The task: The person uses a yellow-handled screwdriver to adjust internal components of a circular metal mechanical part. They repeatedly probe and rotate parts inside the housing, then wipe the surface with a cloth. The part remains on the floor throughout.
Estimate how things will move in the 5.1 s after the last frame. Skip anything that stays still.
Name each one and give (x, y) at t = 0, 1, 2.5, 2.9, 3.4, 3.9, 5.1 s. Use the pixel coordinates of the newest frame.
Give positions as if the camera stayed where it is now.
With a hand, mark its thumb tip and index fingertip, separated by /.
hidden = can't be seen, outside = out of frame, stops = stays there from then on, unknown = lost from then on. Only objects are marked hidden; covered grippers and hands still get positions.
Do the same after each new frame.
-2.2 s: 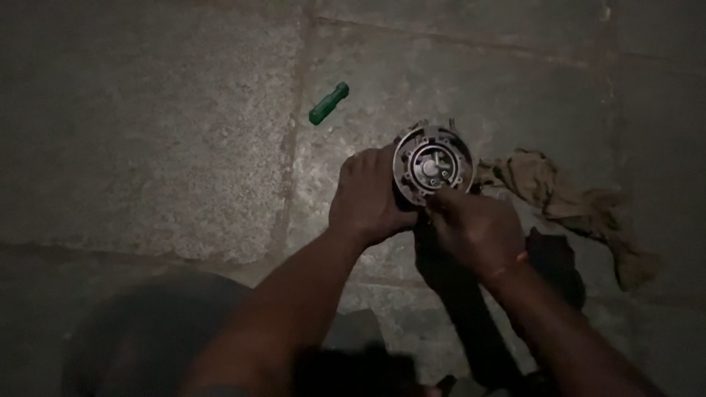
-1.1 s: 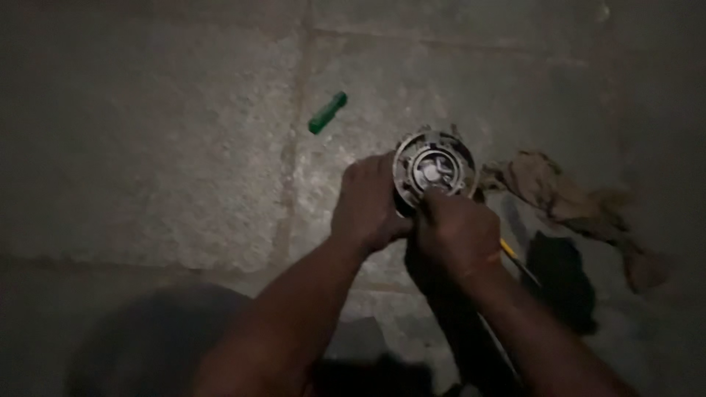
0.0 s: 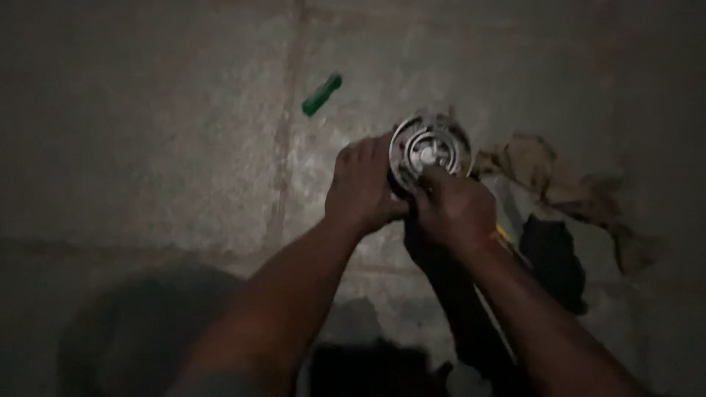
circular metal housing: (430, 153) (429, 149) (447, 156) (450, 141) (456, 148) (452, 155) (443, 164)
small dark scraping tool: hidden hidden hidden hidden hidden (481, 192) (500, 185)
left hand: (414, 203)/(393, 136) (409, 202)/(387, 131) (417, 189)/(408, 138) (425, 194)/(409, 123) (435, 197)/(418, 136) (443, 207)/(414, 136) (418, 146)/(405, 159)
right hand: (418, 191)/(425, 179) (419, 196)/(427, 187) (419, 189)/(426, 178) (431, 187)/(436, 170) (439, 187)/(447, 182) (482, 207)/(490, 189) (507, 193)/(520, 182)

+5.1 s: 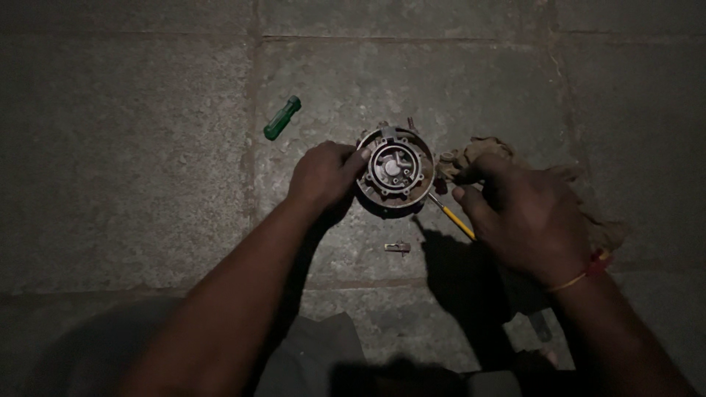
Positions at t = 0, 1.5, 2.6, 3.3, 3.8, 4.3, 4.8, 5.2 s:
circular metal housing: (395, 169) (389, 170) (403, 168) (406, 173) (403, 169) (400, 167) (378, 158) (383, 168)
small dark scraping tool: (450, 184) (418, 197) hidden hidden hidden hidden hidden hidden
left hand: (365, 153)/(356, 168) (376, 212)/(360, 134) (398, 209)/(361, 138) (387, 199)/(368, 147) (381, 192)/(366, 146) (382, 196)/(367, 146) (376, 202)/(365, 152) (387, 213)/(366, 149)
right hand: (457, 192)/(472, 178) (426, 204)/(429, 184) (390, 205)/(393, 195) (392, 190)/(395, 177) (383, 186)/(386, 175) (378, 189)/(381, 182) (378, 182)/(384, 176) (388, 180)/(391, 169)

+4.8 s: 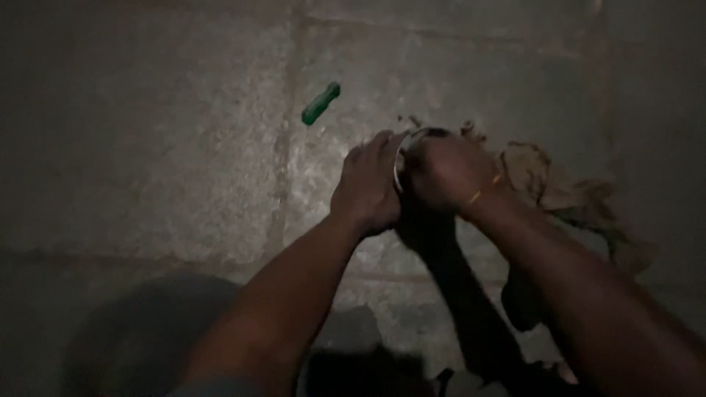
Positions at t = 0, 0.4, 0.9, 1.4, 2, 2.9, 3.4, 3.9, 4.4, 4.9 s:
circular metal housing: (415, 147) (418, 157) (436, 168) (438, 166) (443, 166) (439, 161) (441, 164) stops
left hand: (410, 190)/(401, 140) (419, 202)/(403, 137) (426, 217)/(402, 136) (426, 213)/(403, 134) (431, 212)/(406, 134) (428, 206)/(400, 134) (428, 214)/(403, 133) (435, 213)/(409, 132) stops
right hand: (413, 171)/(419, 165) (424, 169)/(426, 159) (428, 202)/(430, 187) (425, 203)/(429, 191) (432, 204)/(438, 196) (421, 200)/(423, 185) (436, 211)/(435, 196) (448, 212)/(446, 197) (428, 218)/(431, 207) (426, 217)/(436, 211)

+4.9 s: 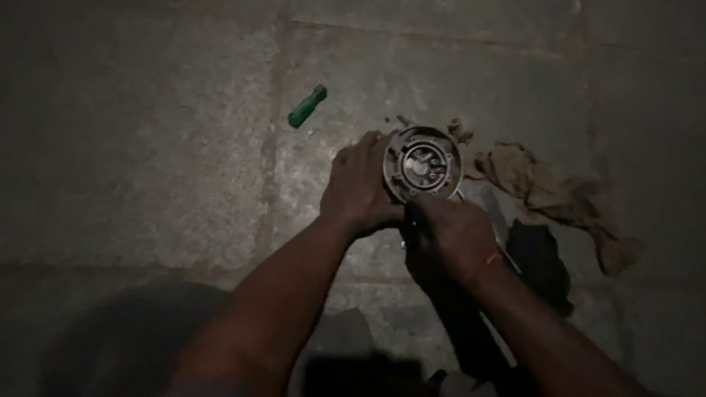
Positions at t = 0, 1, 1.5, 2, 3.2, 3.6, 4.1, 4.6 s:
circular metal housing: (424, 165) (418, 162) (417, 163) (416, 164) (400, 163) (407, 165) (400, 165) (399, 172)
small dark scraping tool: hidden hidden hidden (442, 194) (417, 194) (428, 192) (442, 189) (458, 186)
left hand: (413, 212)/(388, 134) (410, 207)/(384, 132) (407, 210)/(381, 137) (410, 213)/(380, 136) (396, 207)/(372, 135) (402, 208)/(376, 137) (402, 207)/(375, 135) (394, 220)/(363, 145)
right hand: (405, 220)/(414, 214) (407, 197)/(415, 189) (412, 203)/(418, 192) (443, 199)/(451, 189) (417, 199)/(418, 187) (441, 196)/(443, 184) (473, 178)/(471, 169) (468, 159)/(471, 162)

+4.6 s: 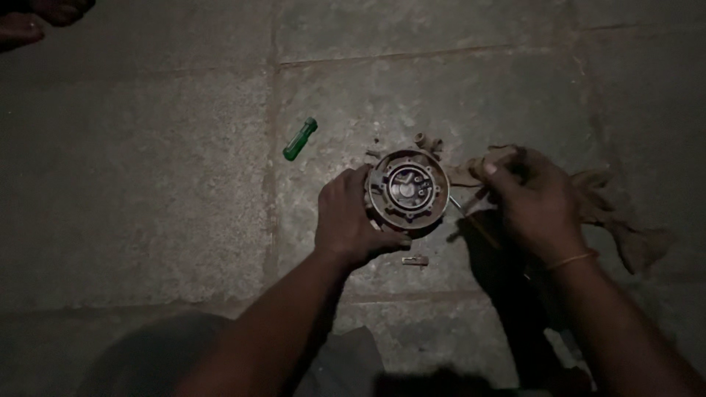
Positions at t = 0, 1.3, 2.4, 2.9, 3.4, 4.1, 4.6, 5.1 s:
circular metal housing: (408, 190) (410, 184) (406, 185) (399, 187) (394, 189) (392, 193) stops
small dark scraping tool: (477, 198) (405, 201) hidden hidden hidden hidden hidden hidden
left hand: (408, 243)/(365, 165) (408, 240)/(365, 167) (378, 221)/(361, 168) (369, 226)/(355, 173) (365, 226)/(348, 170) (368, 229)/(349, 174) (363, 232)/(347, 175) (368, 244)/(343, 179)
right hand: (484, 167)/(489, 169) (418, 207)/(420, 191) (396, 234)/(376, 211) (392, 234)/(372, 213) (390, 241)/(370, 220) (399, 243)/(373, 219) (397, 248)/(367, 225) (370, 250)/(364, 232)

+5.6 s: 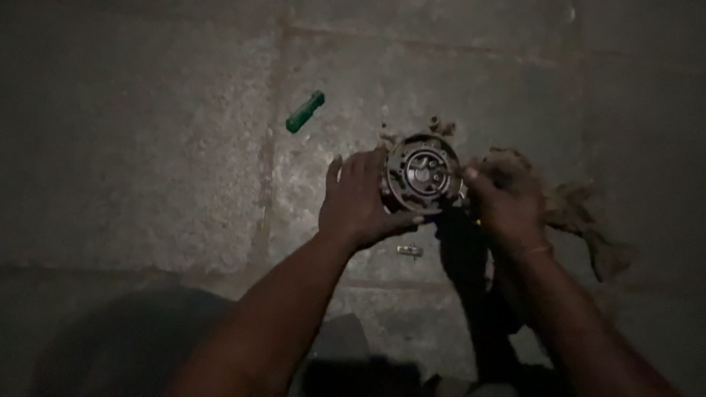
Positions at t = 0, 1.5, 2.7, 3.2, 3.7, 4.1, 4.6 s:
circular metal housing: (424, 173) (418, 164) (411, 188) (408, 183) (414, 181) stops
small dark scraping tool: (459, 172) (437, 206) (434, 191) (435, 199) (445, 197) (441, 194) (439, 200)
left hand: (421, 224)/(378, 147) (426, 215)/(373, 145) (413, 243)/(402, 135) (421, 234)/(396, 142) (428, 229)/(395, 138) stops
right hand: (467, 176)/(466, 180) (451, 200)/(455, 196) (443, 185)/(443, 185) (443, 209)/(442, 199) (465, 207)/(465, 207) (451, 203)/(453, 199) (449, 201)/(450, 198)

